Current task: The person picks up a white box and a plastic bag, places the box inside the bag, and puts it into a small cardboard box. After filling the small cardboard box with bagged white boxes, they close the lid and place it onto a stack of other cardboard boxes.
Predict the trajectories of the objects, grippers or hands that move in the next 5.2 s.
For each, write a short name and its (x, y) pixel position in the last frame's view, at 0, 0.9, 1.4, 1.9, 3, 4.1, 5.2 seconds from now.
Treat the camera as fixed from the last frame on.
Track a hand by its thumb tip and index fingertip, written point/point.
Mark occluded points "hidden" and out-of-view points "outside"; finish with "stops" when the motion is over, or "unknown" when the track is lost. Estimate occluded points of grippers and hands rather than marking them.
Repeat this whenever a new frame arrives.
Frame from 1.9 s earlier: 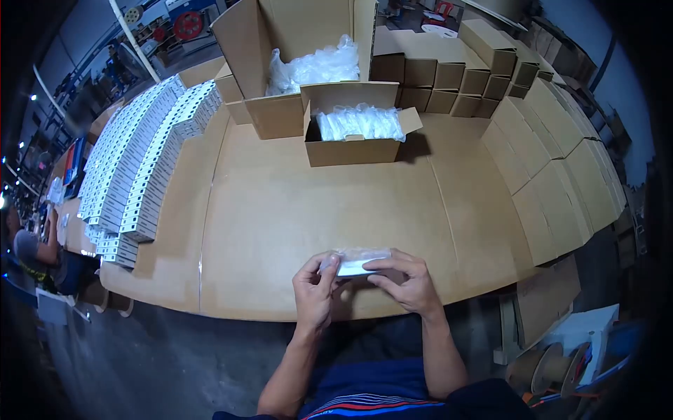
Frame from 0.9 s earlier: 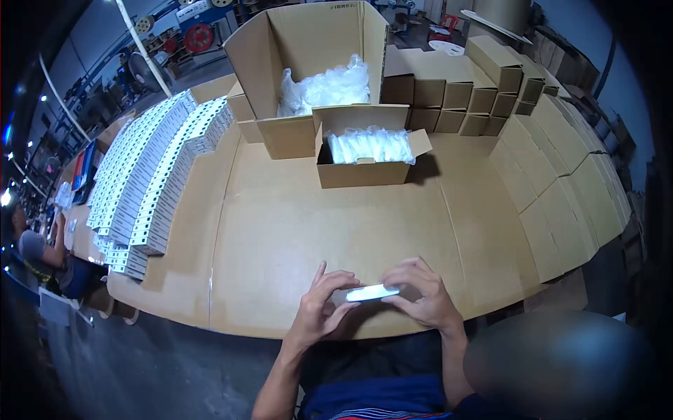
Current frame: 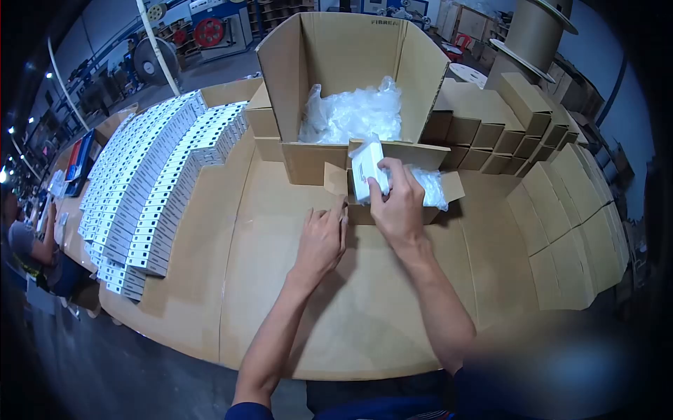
white box wrapped in plastic: (369, 172) (353, 181) hidden hidden (356, 186) stops
white box with logo: hidden hidden (196, 153) (198, 151) (386, 82) (440, 295) (439, 331)
clear plastic bag: hidden hidden hidden hidden (344, 115) (390, 308) (396, 343)
left hand: (343, 221)/(342, 196) (333, 219)/(337, 196) (224, 187)/(217, 171) (204, 162)/(203, 144) (335, 127)/(341, 115) (379, 267)/(381, 270) (384, 348)/(368, 333)
right hand: (374, 181)/(382, 166) (346, 220)/(353, 188) (301, 190)/(301, 154) (246, 143)/(236, 117) (377, 106)/(370, 98) (417, 313)/(419, 304) (416, 342)/(421, 341)

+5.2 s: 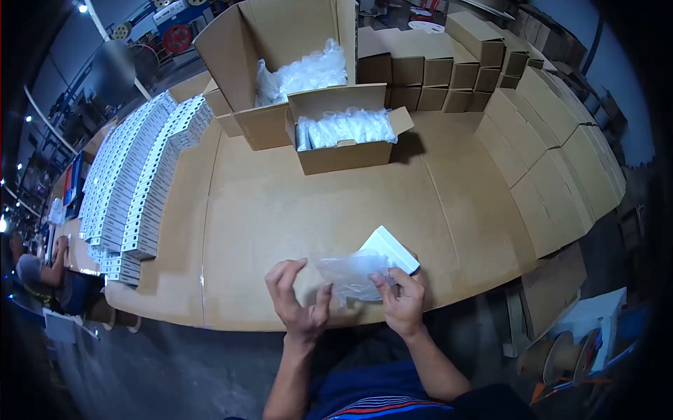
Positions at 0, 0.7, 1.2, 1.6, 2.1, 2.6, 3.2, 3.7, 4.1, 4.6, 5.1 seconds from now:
white box with logo: (388, 255) (389, 257) (383, 267) (396, 256) (405, 212) (370, 251) (354, 264) (351, 269) (359, 268) (356, 268) (354, 272)
clear plastic bag: (352, 277) (361, 279) (352, 286) (350, 262) (355, 283) (360, 285) (359, 282) (351, 266) (358, 265) (355, 265) (351, 268)
left hand: (330, 278)/(310, 261) (362, 280)/(354, 272) (334, 250)/(325, 246) (368, 289)/(342, 252) (364, 299)/(346, 274) (363, 295)/(346, 271) (330, 274)/(344, 265) (313, 269)/(322, 246) (330, 267)/(325, 238) (329, 258)/(344, 258) (320, 255)/(327, 241)
right hand: (373, 274)/(381, 274) (372, 281)/(380, 273) (373, 292)/(379, 285) (376, 281)/(384, 275) (420, 227)/(443, 196) (381, 244)/(388, 226) (375, 235)/(374, 226) (384, 258)/(381, 252) (364, 274)/(375, 242) (389, 259)/(390, 252) (366, 281)/(366, 264)

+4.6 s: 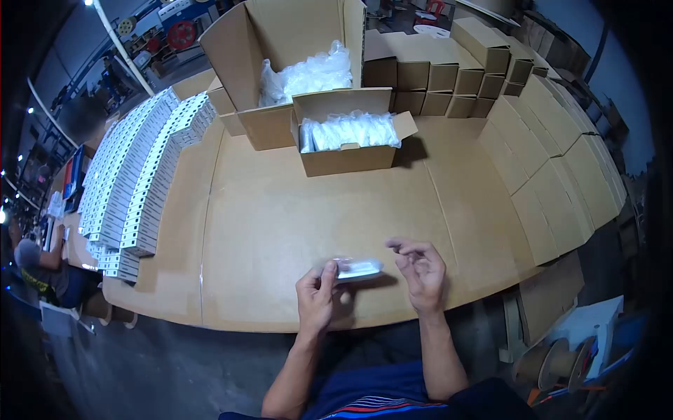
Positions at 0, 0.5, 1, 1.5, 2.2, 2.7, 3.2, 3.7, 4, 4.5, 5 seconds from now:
white box with logo: (356, 272) (355, 276) (355, 269) (335, 227) (311, 124) (309, 124) (314, 133) (315, 138) hidden hidden hidden
clear plastic bag: (355, 269) (352, 272) (352, 270) (335, 229) (309, 125) (308, 123) (314, 132) (315, 136) hidden hidden hidden
small cardboard box with lid: (348, 143) (348, 143) (348, 143) (348, 143) (348, 143) (347, 136) (351, 138) (347, 136) (349, 136) (380, 202) (375, 200)
left hand: (330, 262)/(345, 262) (322, 258)/(328, 244) (348, 279)/(347, 264) (317, 235)/(318, 214) (331, 164)/(297, 126) (332, 165)/(300, 130) (325, 162)/(299, 132) (330, 157)/(302, 124) (332, 152)/(311, 122) (364, 238)/(335, 182) (369, 225)/(328, 183)
right hand: (391, 264)/(392, 258) (366, 285)/(367, 268) (370, 272)/(370, 256) (353, 232)/(352, 218) (308, 140)/(311, 119) (308, 128)/(311, 119) (305, 157)/(316, 135) (400, 164)/(406, 153) (383, 153)/(394, 125) (404, 234)/(426, 183) (393, 233)/(417, 190)

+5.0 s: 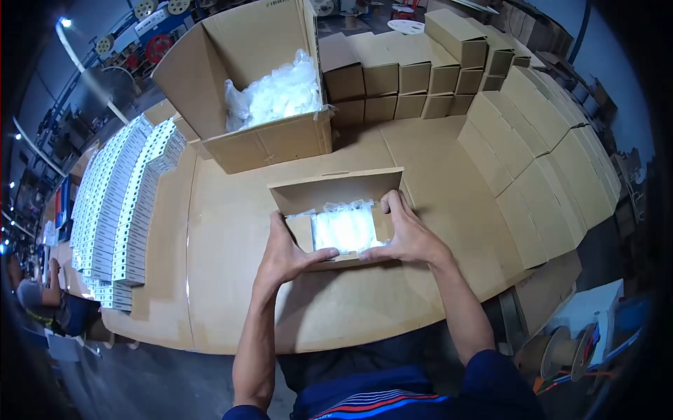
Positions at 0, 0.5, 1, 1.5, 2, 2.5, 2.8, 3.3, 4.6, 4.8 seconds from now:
left hand: (336, 252)/(293, 210) (340, 244)/(288, 204) (335, 247)/(284, 212) (309, 251)/(294, 234) (338, 271)/(339, 251) (339, 263)/(339, 254) (340, 262)/(339, 251) (335, 264)/(335, 261) (337, 263)/(323, 248) (345, 260)/(333, 241)
right hand: (361, 258)/(385, 211) (354, 254)/(382, 211) (349, 251)/(382, 207) (350, 271)/(367, 253) (384, 256)/(383, 250) (396, 252)/(394, 242) (381, 263)/(375, 239) (359, 261)/(362, 258) (359, 257)/(376, 246) (363, 254)/(386, 236)

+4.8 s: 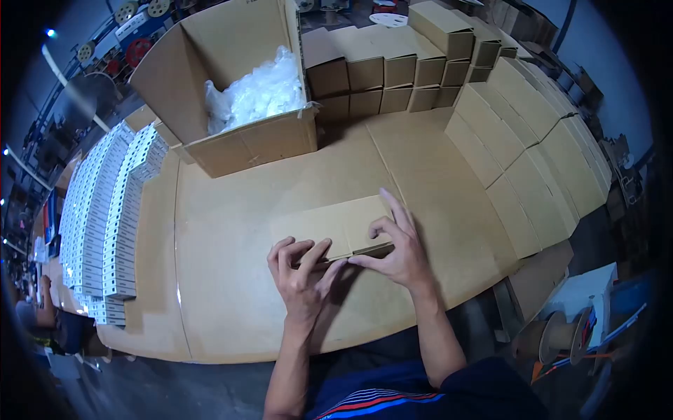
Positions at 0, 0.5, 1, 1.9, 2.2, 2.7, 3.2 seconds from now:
small cardboard box with lid: (332, 231) (330, 224) (353, 215) (462, 152) stops
left hand: (338, 262)/(325, 244) (331, 254)/(321, 241) (311, 234)/(290, 210) (450, 139)/(427, 122) (451, 137)/(428, 121) (451, 123)/(438, 104) (421, 85)/(425, 54)
right hand: (356, 255)/(378, 235) (354, 252)/(381, 221) (378, 248)/(401, 211) (476, 198)/(486, 189) (474, 196)/(484, 190) (449, 185)/(451, 185) (446, 41)/(469, 26)

